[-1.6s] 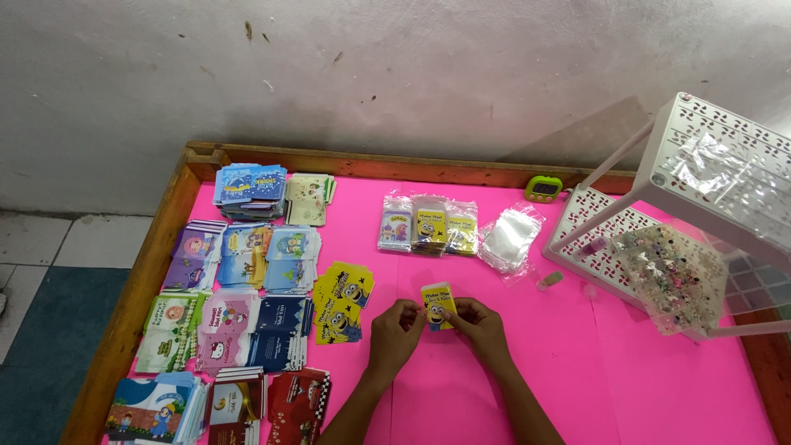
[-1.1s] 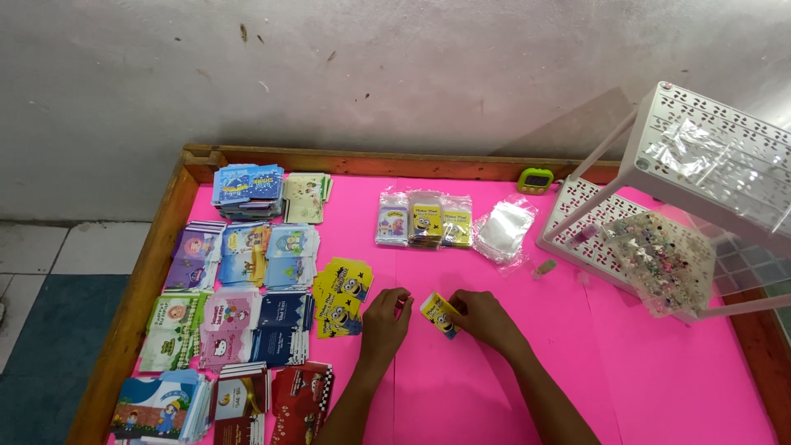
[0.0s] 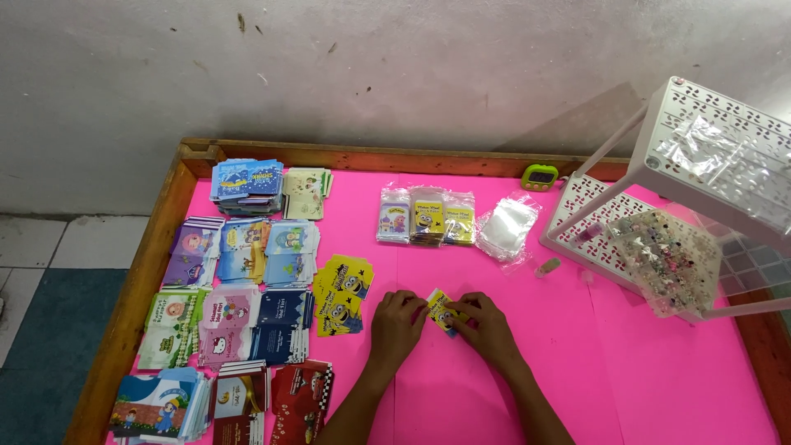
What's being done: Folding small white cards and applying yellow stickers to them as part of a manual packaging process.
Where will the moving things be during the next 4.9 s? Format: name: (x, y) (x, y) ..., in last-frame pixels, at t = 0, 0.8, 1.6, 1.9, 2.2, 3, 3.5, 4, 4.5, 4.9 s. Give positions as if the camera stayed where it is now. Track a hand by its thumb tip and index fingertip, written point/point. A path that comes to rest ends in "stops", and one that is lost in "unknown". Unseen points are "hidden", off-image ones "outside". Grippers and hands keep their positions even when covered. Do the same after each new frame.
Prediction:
left hand: (425, 311)/(423, 307) (443, 323)/(440, 311) (445, 326)/(443, 311) stops
right hand: (450, 322)/(447, 308) (450, 324)/(447, 307) (452, 323)/(447, 307) (454, 315)/(447, 299) (456, 319)/(446, 299) (461, 318)/(451, 302) (475, 334)/(468, 317) (486, 302)/(488, 301) (445, 292)/(452, 308) (466, 309)/(471, 324)

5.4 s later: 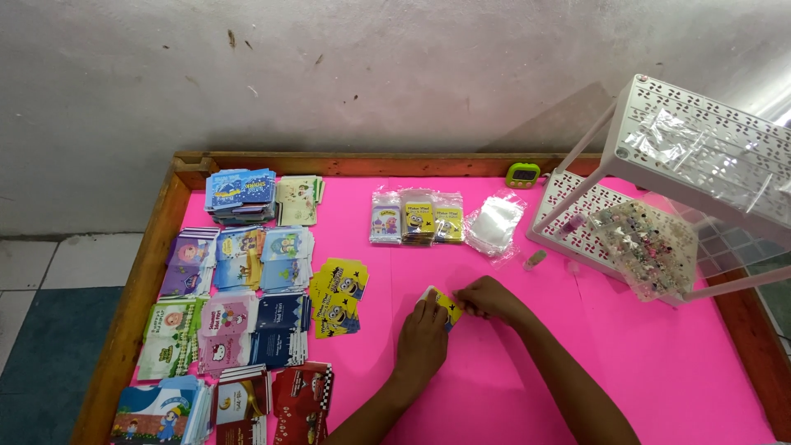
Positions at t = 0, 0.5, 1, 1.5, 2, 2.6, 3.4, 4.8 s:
yellow Minion paper envelope: (442, 308) (441, 308) (441, 311) (437, 315) (435, 317) (432, 317) (437, 329) (438, 328)
left hand: (439, 329)/(442, 311) (441, 329)/(442, 312) (445, 319)/(437, 300) (447, 334)/(440, 294) (429, 308)/(430, 295) (420, 300)/(420, 300) (439, 312)/(435, 311) (441, 314)/(436, 311)
right hand: (457, 293)/(465, 310) (457, 302)/(467, 317) (453, 321)/(461, 314) (452, 306)/(453, 299) (453, 306)/(445, 298) (450, 311)/(444, 306) (447, 315)/(443, 313) (449, 314)/(446, 312)

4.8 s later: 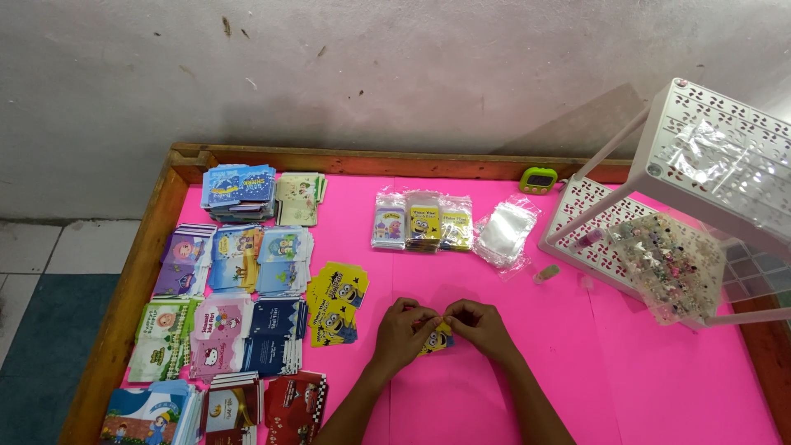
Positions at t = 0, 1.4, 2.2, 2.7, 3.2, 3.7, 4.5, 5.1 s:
yellow Minion paper envelope: (435, 336) (438, 324) (436, 338) (417, 319) (423, 321) (435, 295) (435, 324) (434, 310)
left hand: (438, 322)/(435, 318) (430, 316)/(428, 312) (431, 316)/(430, 310) (404, 296)/(406, 297) (417, 301)/(416, 291) (422, 309)/(419, 301) (424, 311)/(424, 306) (410, 296)/(412, 301)
right hand: (448, 322)/(444, 320) (455, 305)/(450, 311) (442, 322)/(437, 326) (452, 331)/(449, 336) (438, 322)/(436, 321) (457, 302)/(450, 298) (442, 311)/(440, 305) (447, 301)/(446, 302)

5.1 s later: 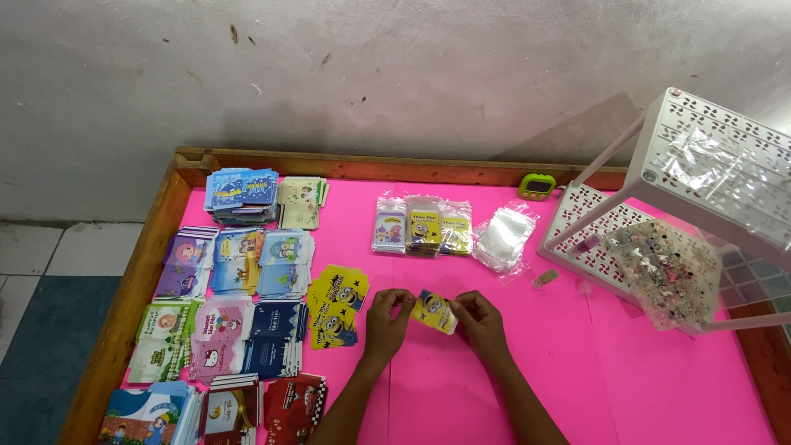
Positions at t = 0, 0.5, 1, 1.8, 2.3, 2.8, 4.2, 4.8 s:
yellow Minion paper envelope: (435, 311) (442, 302) (440, 303) (438, 304) (442, 296) (447, 308) stops
left hand: (411, 297)/(413, 303) (406, 294)/(411, 301) (422, 305)/(417, 297) (419, 309)/(420, 299) (422, 309)/(416, 304) (424, 315)/(420, 308) (426, 320)/(424, 312) (429, 327)/(425, 321)
right hand: (448, 304)/(447, 305) (460, 299)/(459, 300) (456, 299)/(454, 288) (452, 301)/(452, 293) (462, 303)/(460, 296) stops

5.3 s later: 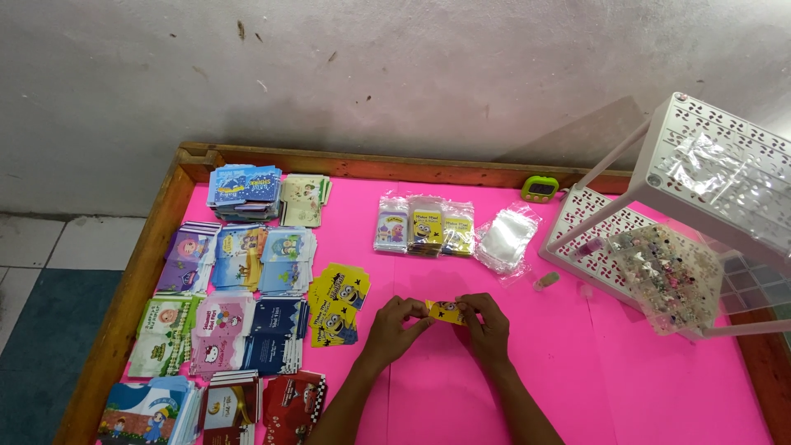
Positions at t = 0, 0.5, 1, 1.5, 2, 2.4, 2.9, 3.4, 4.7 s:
yellow Minion paper envelope: (446, 311) (446, 309) (449, 313) (450, 308) (448, 311) (451, 310) (449, 297) (442, 286) (441, 319)
left hand: (430, 322)/(427, 313) (432, 326)/(426, 318) (431, 323)/(419, 307) (427, 316)/(417, 301) (424, 316)/(414, 304) (436, 328)/(422, 304) (430, 310)/(423, 313) (425, 305)/(420, 308) (423, 307)/(417, 287)
right hand: (462, 306)/(459, 299) (461, 306)/(459, 300) (449, 309)/(455, 293) (457, 302)/(458, 297) (454, 305)/(454, 299) (457, 303)/(457, 297) (449, 313)/(475, 276) (467, 301)/(481, 282) (438, 320)/(444, 289)

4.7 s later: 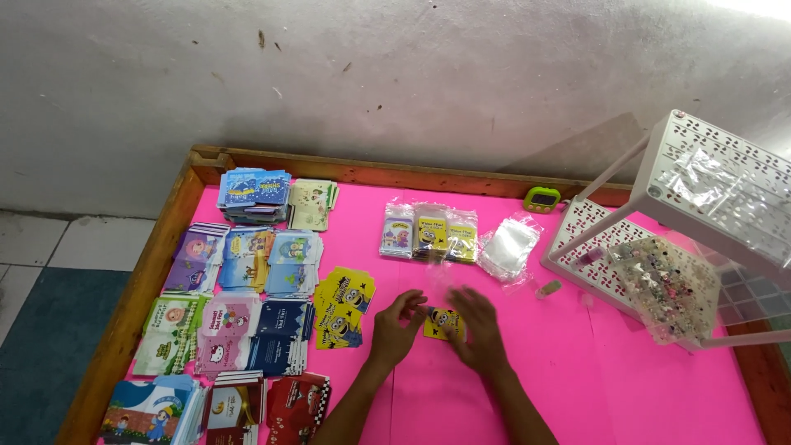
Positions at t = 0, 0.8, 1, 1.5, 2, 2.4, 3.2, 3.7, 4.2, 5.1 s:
yellow Minion paper envelope: (445, 325) (441, 329) (440, 330) (435, 322) (430, 326) (424, 311) (423, 304) (424, 302) (424, 300) (429, 298)
small clear plastic bag: (442, 279) (405, 303) (396, 284) (394, 286) (400, 289) (390, 290) (423, 302) (425, 303) (425, 301) (430, 299)
left hand: (428, 312)/(421, 293) (407, 299)/(403, 285) (406, 299)/(401, 286) (408, 300)/(405, 285) (418, 308)/(415, 297) (408, 302)/(397, 283) (410, 305)/(409, 296) (419, 309)/(414, 298) (424, 312)/(418, 310) (422, 312)/(420, 309)
right hand: (442, 326)/(449, 296) (435, 339)/(443, 317) (439, 332)/(440, 315) (442, 321)/(445, 311) (438, 321)/(440, 310) (437, 326)/(444, 306) (439, 324)/(451, 310) (445, 321)/(458, 307) stops

